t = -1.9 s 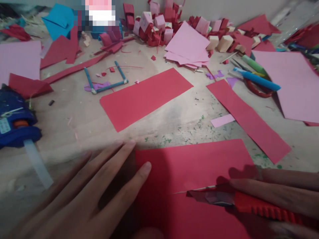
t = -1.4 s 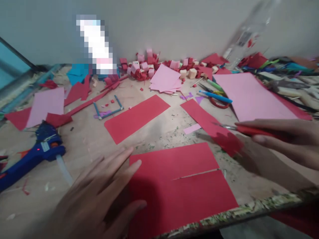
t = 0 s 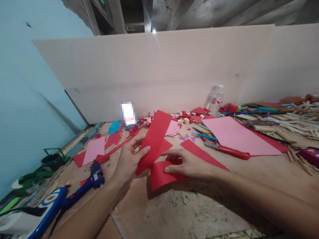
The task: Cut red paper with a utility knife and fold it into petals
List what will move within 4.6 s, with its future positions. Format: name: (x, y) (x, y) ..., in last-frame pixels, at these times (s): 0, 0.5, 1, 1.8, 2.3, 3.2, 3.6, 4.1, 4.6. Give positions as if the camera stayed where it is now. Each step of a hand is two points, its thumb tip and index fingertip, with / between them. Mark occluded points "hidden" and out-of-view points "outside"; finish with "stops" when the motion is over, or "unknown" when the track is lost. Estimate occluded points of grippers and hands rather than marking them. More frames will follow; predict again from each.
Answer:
red paper strip: (169, 174) (185, 179) (190, 186) (207, 133) (198, 147) (196, 151) (186, 151) (185, 153) (186, 150)
red paper strip: (154, 141) (172, 153) (164, 154) (194, 169) (176, 176) stops
red paper strip: (165, 147) (165, 147) (165, 147) (165, 147) (161, 154) (149, 142) (162, 160) (149, 164) (149, 154)
left hand: (154, 146)/(149, 138) (170, 168)/(164, 160) (160, 157)/(155, 149) (171, 181)/(175, 175) (155, 162)/(155, 153) (151, 156)/(150, 139) (171, 169)/(171, 157) (162, 167)/(165, 171) (145, 142)/(147, 146)
right hand: (163, 172)/(159, 157) (178, 177)/(173, 175) (181, 185)/(184, 186) (201, 122)/(200, 124) (189, 134)/(188, 136) (186, 140)/(186, 140) (183, 140)/(183, 140) (182, 143)/(181, 141) (185, 141)/(185, 138)

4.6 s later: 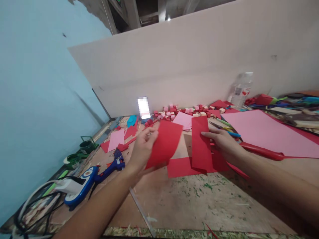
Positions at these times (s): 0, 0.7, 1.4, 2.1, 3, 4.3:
red paper strip: (201, 143) (193, 150) (197, 134) (181, 134) stops
red paper strip: (163, 144) (163, 161) (166, 158) stops
left hand: (159, 133)/(161, 137) (173, 148)/(170, 140) (181, 153)/(180, 155) (182, 150)/(173, 140) (183, 155)/(182, 160) (181, 150)/(181, 160)
right hand: (200, 134)/(200, 132) (192, 139)/(193, 140) (197, 134)/(196, 137) (182, 153)/(179, 153) (182, 152)/(184, 156) (177, 157)/(179, 167)

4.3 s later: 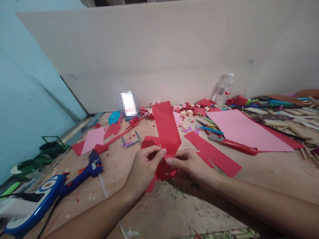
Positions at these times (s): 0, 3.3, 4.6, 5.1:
red utility knife: (237, 146) hidden hidden (213, 170)

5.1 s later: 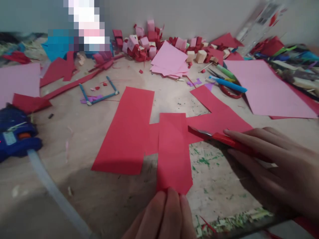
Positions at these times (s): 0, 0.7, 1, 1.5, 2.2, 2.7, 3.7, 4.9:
red utility knife: (229, 141) (243, 141) stops
red paper strip: hidden hidden (191, 153) (188, 160) (206, 164) (200, 145) (208, 146) (201, 160)

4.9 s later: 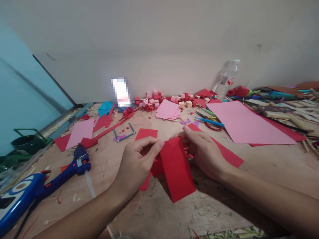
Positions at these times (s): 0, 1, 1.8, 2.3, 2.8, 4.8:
red utility knife: hidden hidden (192, 157) (192, 157) (192, 157) (204, 164)
red paper strip: (177, 169) (179, 162) (165, 161) (167, 155) (166, 155) (176, 199)
left hand: (164, 142)/(168, 153) (177, 154)/(170, 169) (166, 145)/(167, 155) (166, 146)/(166, 145) (166, 143)/(166, 146) unknown
right hand: (180, 127)/(173, 143) (180, 129)/(181, 137) (172, 139)/(173, 138) (174, 135)/(176, 140) (174, 136)/(175, 140) (205, 168)/(201, 163)

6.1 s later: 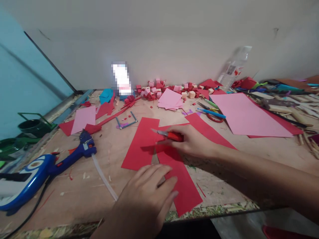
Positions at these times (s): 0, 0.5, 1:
red utility knife: (173, 136) (175, 137) (182, 157)
red paper strip: (179, 179) (177, 175) (180, 193)
left hand: (172, 187)/(177, 182) (169, 190)/(177, 187) (158, 210)/(168, 203)
right hand: (167, 142)/(166, 142) (171, 146)/(172, 146) (175, 173)/(179, 171)

